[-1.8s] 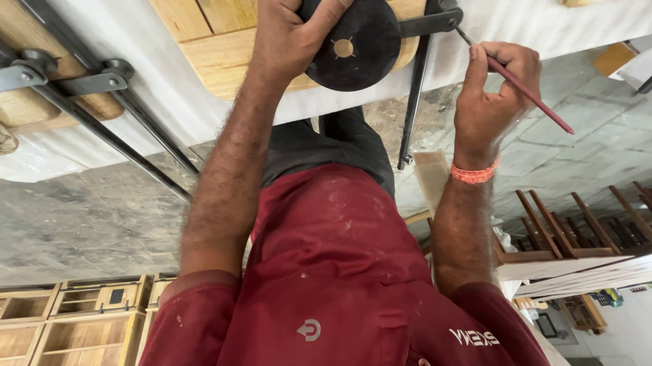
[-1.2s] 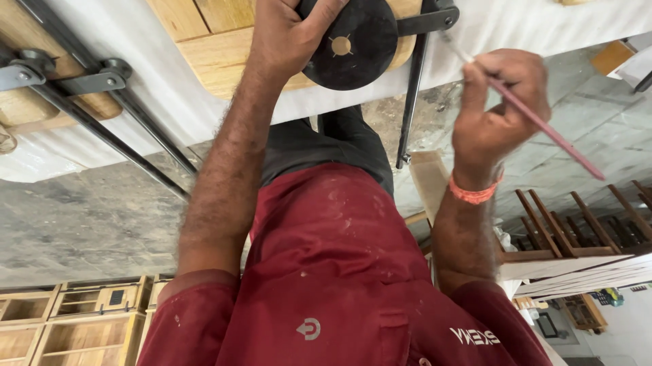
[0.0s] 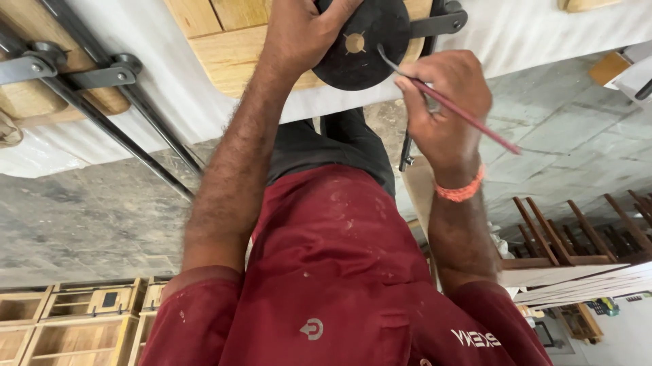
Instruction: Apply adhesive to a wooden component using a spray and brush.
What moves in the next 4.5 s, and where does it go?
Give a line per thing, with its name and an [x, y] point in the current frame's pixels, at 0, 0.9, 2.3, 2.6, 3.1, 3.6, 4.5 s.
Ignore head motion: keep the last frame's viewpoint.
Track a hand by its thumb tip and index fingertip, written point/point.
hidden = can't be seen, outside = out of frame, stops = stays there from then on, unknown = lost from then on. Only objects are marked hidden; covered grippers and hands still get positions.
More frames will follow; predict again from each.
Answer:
thin maroon-handled paintbrush: [448, 104] [543, 68] [523, 69] [525, 67] [527, 73] [528, 73] [560, 166]
left hand: outside/[344, 3] outside outside outside outside outside outside
right hand: [397, 73]/[411, 71] [490, 35]/[495, 40] [475, 38]/[481, 44] [477, 38]/[481, 42] [480, 42]/[484, 46] [480, 39]/[484, 45] [515, 121]/[519, 129]

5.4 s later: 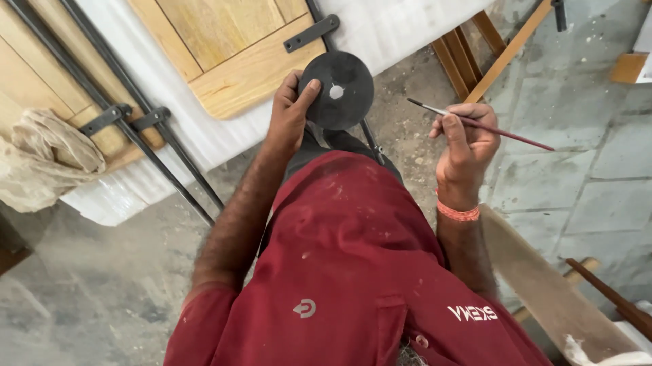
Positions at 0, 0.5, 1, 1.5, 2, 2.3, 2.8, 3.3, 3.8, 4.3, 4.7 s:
black round disc with center hole: [337, 90] [386, 105] [406, 122] [429, 137] [460, 152] [450, 159] [440, 184] [441, 179] [423, 147] [404, 157] [362, 116]
thin maroon-handled paintbrush: [481, 125] [494, 148] [515, 154] [531, 184] [553, 236] [524, 268] [491, 312] [479, 291] [472, 260] [389, 214] [342, 138]
left hand: [315, 82]/[317, 79] [362, 95]/[362, 87] [385, 109]/[386, 102] [409, 120]/[410, 115] [443, 128]/[443, 123] [447, 133]/[448, 129] [441, 158]/[443, 157] [442, 152]/[443, 150] [419, 118]/[424, 113] [393, 118]/[411, 125] [342, 79]/[361, 81]
right hand: [449, 115]/[456, 112] [453, 124]/[461, 132] [484, 143]/[491, 140] [488, 165]/[506, 163] [513, 203]/[528, 207] [492, 238]/[498, 239] [471, 263]/[475, 274] [471, 245]/[481, 255] [466, 218]/[470, 226] [391, 129]/[423, 105] [358, 100]/[376, 65]

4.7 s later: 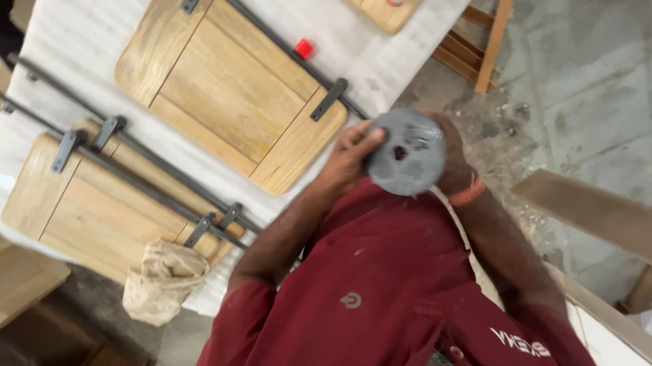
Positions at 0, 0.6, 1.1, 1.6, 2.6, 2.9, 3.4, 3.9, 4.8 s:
black round disc with center hole: [404, 153] [328, 126] [504, 162] [582, 252] [581, 275] [582, 281] [580, 278] [581, 283] [571, 288]
thin maroon-handled paintbrush: [397, 177] [317, 122] [497, 126] [588, 224] [593, 247] [594, 253] [593, 251] [592, 256] [582, 262]
white and red spray can: [395, 2] outside [582, 253] [555, 326] [595, 343] [596, 341] [600, 341] [603, 349] [596, 358]
left hand: [377, 133]/[391, 126] [302, 122]/[309, 114] [493, 146]/[496, 142] [589, 237]/[583, 232] [587, 266]/[586, 258] [589, 272]/[583, 264] [586, 271]/[579, 261] [588, 275]/[584, 266] [577, 279]/[575, 271]
right hand: [396, 142]/[401, 112] outside [644, 257]/outside [606, 342]/[601, 312] [601, 316]/[638, 325] [594, 307]/[634, 316] [590, 304]/[633, 313] [588, 308]/[631, 318] [579, 312]/[619, 323]

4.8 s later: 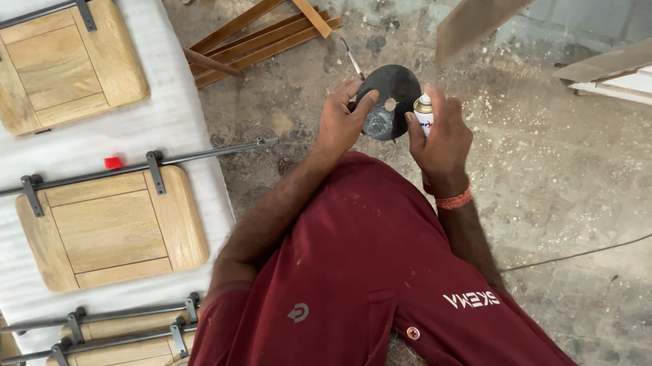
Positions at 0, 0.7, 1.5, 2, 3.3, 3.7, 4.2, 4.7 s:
black round disc with center hole: [389, 103] [375, 106] [154, 205] [104, 234] [163, 155] [152, 154] [143, 158] [154, 167]
thin maroon-handled paintbrush: [362, 77] [347, 81] [125, 221] [87, 254] [202, 48] [187, 74] [164, 102] [182, 68]
white and red spray can: [428, 137] [422, 140] [127, 111] [89, 113] stops
left hand: [375, 93]/[377, 88] [360, 97]/[363, 91] [140, 220]/[144, 209] [95, 250]/[98, 241] [139, 172]/[150, 161] [130, 158]/[131, 153] [120, 161]/[122, 154] [133, 169]/[133, 163]
right hand: [409, 114]/[431, 85] [408, 118]/[434, 89] [126, 115]/[89, 62] [101, 120]/[51, 82] [196, 46]/[200, 60] [170, 61]/[183, 53] [150, 111]/[148, 100] [167, 104]/[177, 94]

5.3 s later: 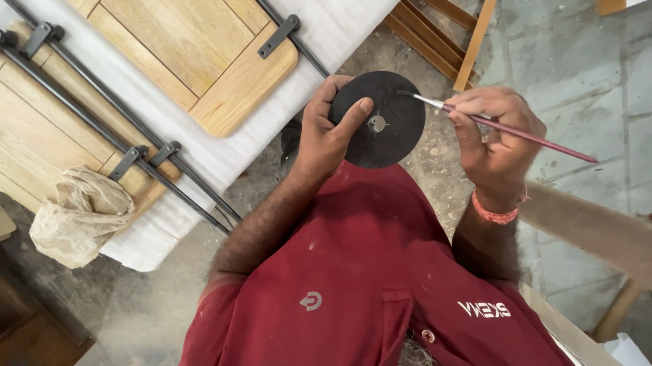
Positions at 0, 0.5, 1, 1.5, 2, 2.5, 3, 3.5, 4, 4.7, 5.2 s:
black round disc with center hole: [377, 120] [343, 113] [180, 20] [184, 4] [184, 4] [183, 3] [184, 2] [183, 2] [182, 1] stops
thin maroon-handled paintbrush: [497, 125] [500, 98] outside outside outside outside outside outside outside stops
left hand: [367, 102]/[365, 91] [327, 95]/[323, 87] [155, 11]/[161, 13] outside outside/[175, 3] outside/[175, 3] outside/[175, 2] outside/[175, 1] stops
right hand: [459, 112]/[472, 110] [457, 95]/[461, 95] outside outside outside outside outside outside stops

